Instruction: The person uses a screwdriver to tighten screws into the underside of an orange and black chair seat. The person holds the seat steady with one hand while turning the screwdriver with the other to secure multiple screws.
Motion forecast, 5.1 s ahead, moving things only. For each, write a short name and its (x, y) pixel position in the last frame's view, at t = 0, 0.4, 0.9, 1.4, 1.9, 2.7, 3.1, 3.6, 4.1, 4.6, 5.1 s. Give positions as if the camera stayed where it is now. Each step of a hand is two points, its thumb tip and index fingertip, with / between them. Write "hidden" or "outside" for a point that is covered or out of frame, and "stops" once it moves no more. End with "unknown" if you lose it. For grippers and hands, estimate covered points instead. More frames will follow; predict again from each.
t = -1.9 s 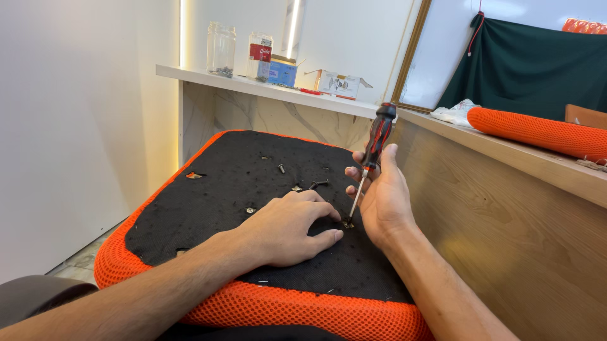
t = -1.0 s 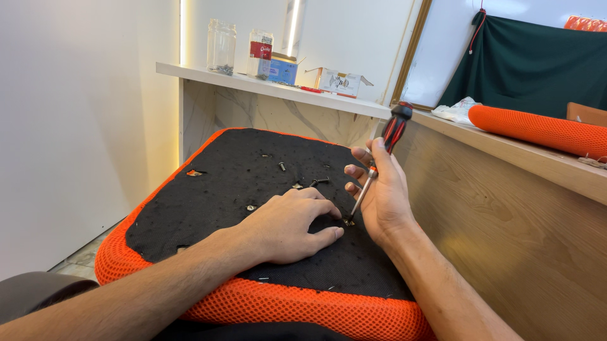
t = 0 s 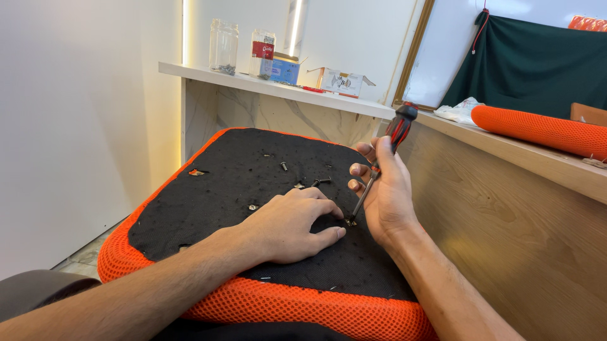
right hand: (390, 141)/(374, 142) (380, 138)/(368, 145) (375, 144)/(376, 147) (379, 140)/(375, 144) (373, 139)/(370, 145) (401, 142)/(369, 140) (402, 143)/(371, 144) (400, 144)/(376, 143) (401, 143)/(374, 140) (398, 144)/(366, 142) (393, 142)/(365, 140)

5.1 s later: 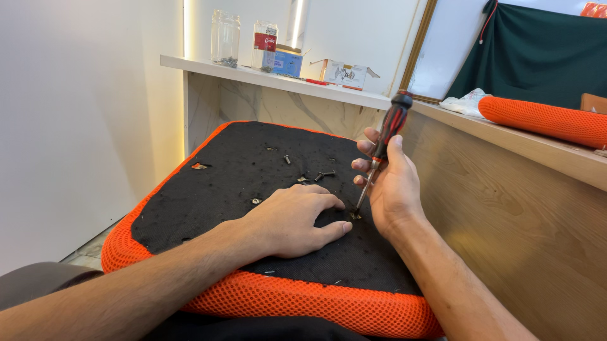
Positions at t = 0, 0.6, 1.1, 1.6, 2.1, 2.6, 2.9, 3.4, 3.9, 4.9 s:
red and black screwdriver: (384, 144) (383, 141) (398, 185) (395, 189) (398, 181) (310, 132) (289, 123) (298, 126) (294, 127) (291, 125)
left hand: (346, 230)/(337, 211) (346, 229)/(339, 210) (330, 217)/(327, 191) (310, 212)/(305, 193) (266, 201)/(267, 188) (249, 196)/(252, 192) (251, 198)/(256, 193) (254, 200)/(260, 195) (252, 203)/(260, 198) (259, 204)/(257, 200)
right hand: (399, 133)/(370, 132) (390, 133)/(376, 137) (417, 177)/(397, 171) (411, 183)/(394, 180) (417, 167)/(391, 169) (314, 119)/(303, 121) (281, 111)/(281, 107) (292, 118)/(289, 115) (296, 119)/(283, 114) (289, 120)/(283, 113)

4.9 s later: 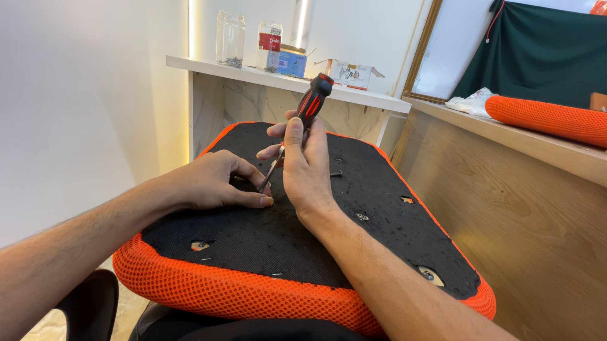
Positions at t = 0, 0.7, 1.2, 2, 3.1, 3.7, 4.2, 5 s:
red and black screwdriver: (299, 125) (302, 123) (301, 120) (300, 120) (291, 121) (285, 118) (293, 120) (295, 125)
left hand: (266, 204)/(264, 200) (271, 204)/(263, 200) (268, 205)/(258, 205) (281, 184)/(267, 188) (281, 184)/(272, 185) stops
right hand: (296, 120)/(290, 113) (295, 119)/(292, 114) (288, 120)/(288, 114) (293, 119)/(279, 118) (302, 118)/(279, 116) (290, 118)/(276, 122) (292, 115)/(284, 122) (306, 117)/(281, 117)

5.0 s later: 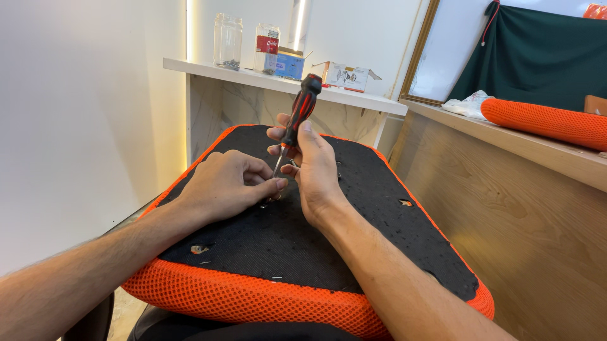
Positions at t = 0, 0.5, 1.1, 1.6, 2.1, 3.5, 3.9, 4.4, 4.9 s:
left hand: (280, 186)/(271, 190) (279, 187)/(272, 190) (282, 182)/(275, 189) (282, 178)/(275, 190) (283, 173)/(278, 187) (282, 179)/(280, 187) (282, 179)/(279, 190) (282, 184)/(278, 190) (262, 205)/(254, 180)
right hand: (305, 119)/(280, 119) (296, 119)/(274, 120) (293, 118)/(280, 123) (299, 118)/(289, 125) (289, 121)/(284, 123) (291, 120)/(287, 127) (311, 121)/(287, 121) (306, 122)/(284, 121) (315, 121)/(291, 119)

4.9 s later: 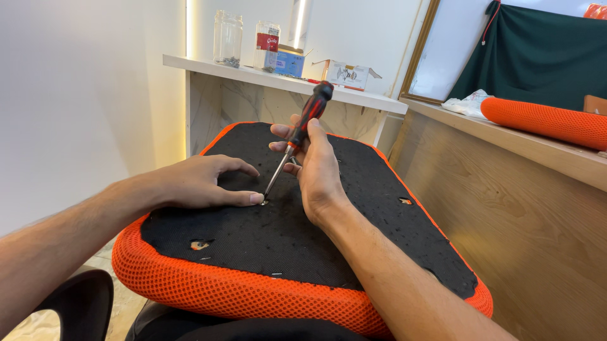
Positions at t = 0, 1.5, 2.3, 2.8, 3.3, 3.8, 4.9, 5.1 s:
red and black screwdriver: (301, 131) (292, 122) (294, 122) (304, 134) stops
left hand: (262, 203)/(254, 177) (273, 194)/(265, 181) (279, 194)/(269, 189) (279, 190)/(269, 189) (262, 206)/(265, 170) (259, 199)/(257, 180) stops
right hand: (316, 119)/(292, 116) (277, 125)/(272, 124) (287, 107)/(327, 71) (306, 113)/(336, 82) (309, 116)/(343, 82) (316, 116)/(343, 83) (297, 123)/(340, 82) (308, 120)/(344, 78)

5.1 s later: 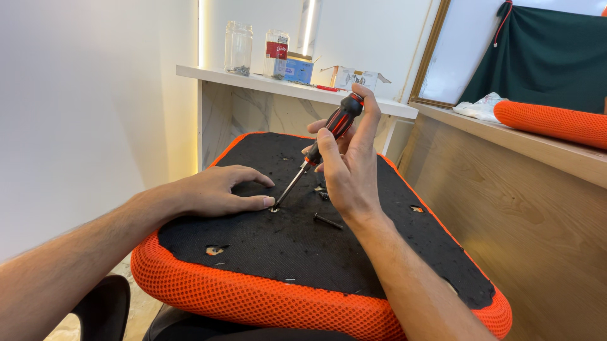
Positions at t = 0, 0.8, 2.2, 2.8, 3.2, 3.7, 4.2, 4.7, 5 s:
red and black screwdriver: (322, 142) (324, 147) (317, 141) (314, 142) (311, 136) (321, 144) (312, 138) (318, 140) (315, 135)
right hand: (323, 126)/(357, 83) (327, 140)/(363, 95) (310, 125)/(298, 128) (328, 126)/(304, 128) (306, 121)/(297, 130) (306, 127)/(305, 130) (300, 127)/(295, 134) (329, 128)/(315, 120) (304, 129)/(303, 130)

